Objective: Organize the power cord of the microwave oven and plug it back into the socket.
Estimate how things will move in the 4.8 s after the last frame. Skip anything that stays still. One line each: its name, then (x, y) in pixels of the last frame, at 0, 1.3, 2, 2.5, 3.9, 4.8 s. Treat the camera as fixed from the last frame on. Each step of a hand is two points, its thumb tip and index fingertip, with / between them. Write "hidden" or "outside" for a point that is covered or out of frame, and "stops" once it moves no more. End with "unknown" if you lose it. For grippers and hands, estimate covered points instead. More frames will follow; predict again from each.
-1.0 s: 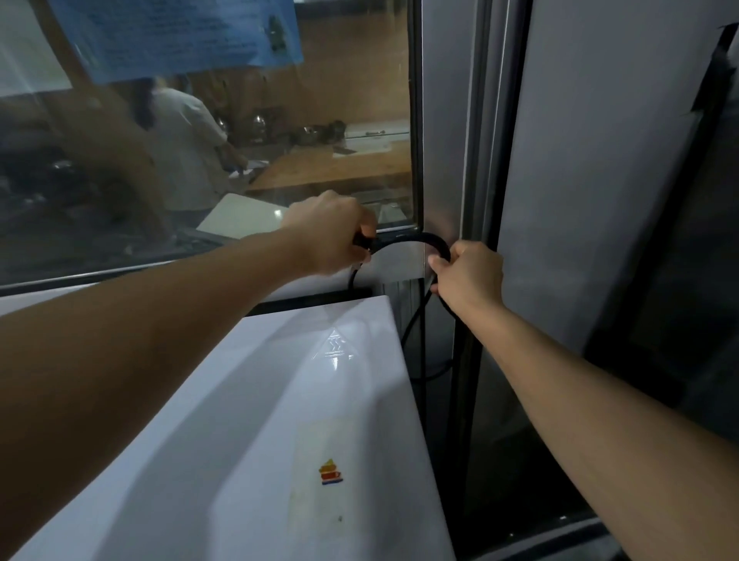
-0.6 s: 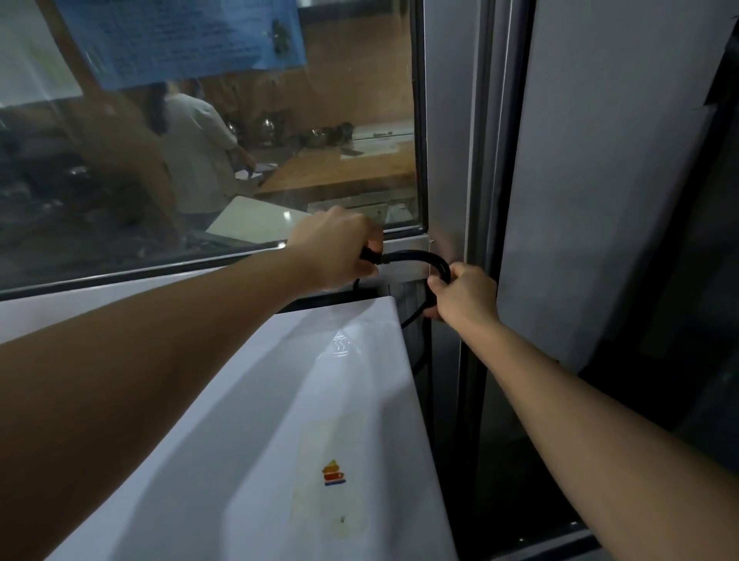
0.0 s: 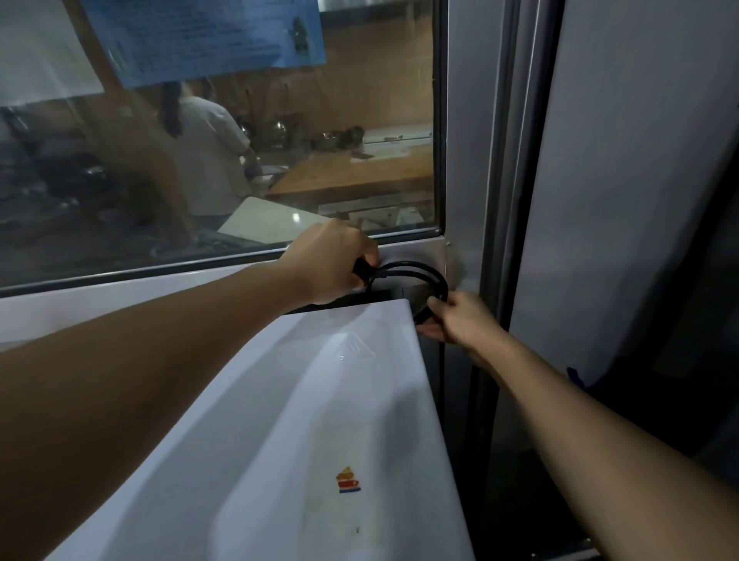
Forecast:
black power cord with plug: (416, 268) (417, 286) stops
left hand: (363, 275)/(378, 259) (339, 290)/(355, 270) (340, 291)/(355, 273) (343, 294)/(356, 278) (348, 300)/(346, 290) (354, 297)/(348, 293)
right hand: (426, 300)/(420, 305) (436, 337)/(442, 357) (430, 333)/(429, 343) (444, 342)/(434, 353) (434, 348)/(425, 338) (439, 349)/(430, 346)

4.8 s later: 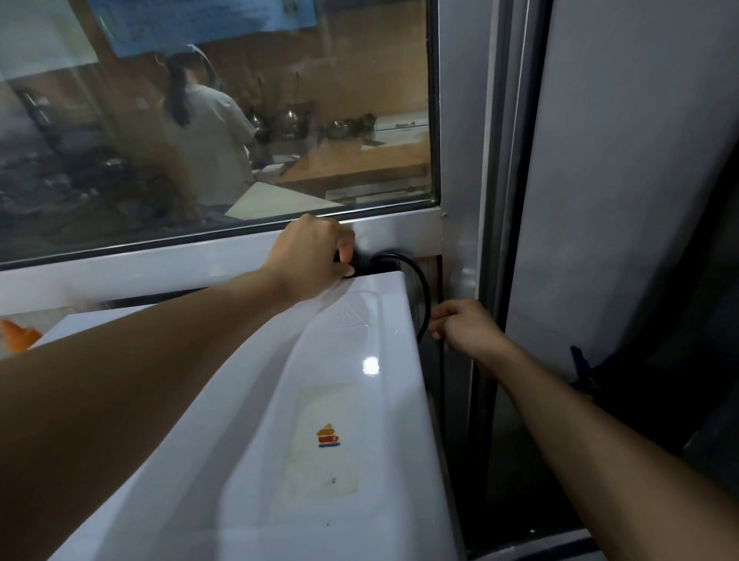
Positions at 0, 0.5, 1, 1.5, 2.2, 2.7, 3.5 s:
left hand: (348, 269)/(342, 265) (342, 263)/(348, 256) (340, 265)/(346, 258) (336, 265)/(332, 263) (319, 271)/(325, 260) (328, 270)/(335, 246) (348, 267)/(357, 231)
right hand: (438, 325)/(427, 321) (442, 325)/(428, 319) (444, 322)/(431, 314) (439, 320)/(428, 312) (446, 322)/(439, 302) (444, 321)/(449, 291) (446, 322)/(453, 287)

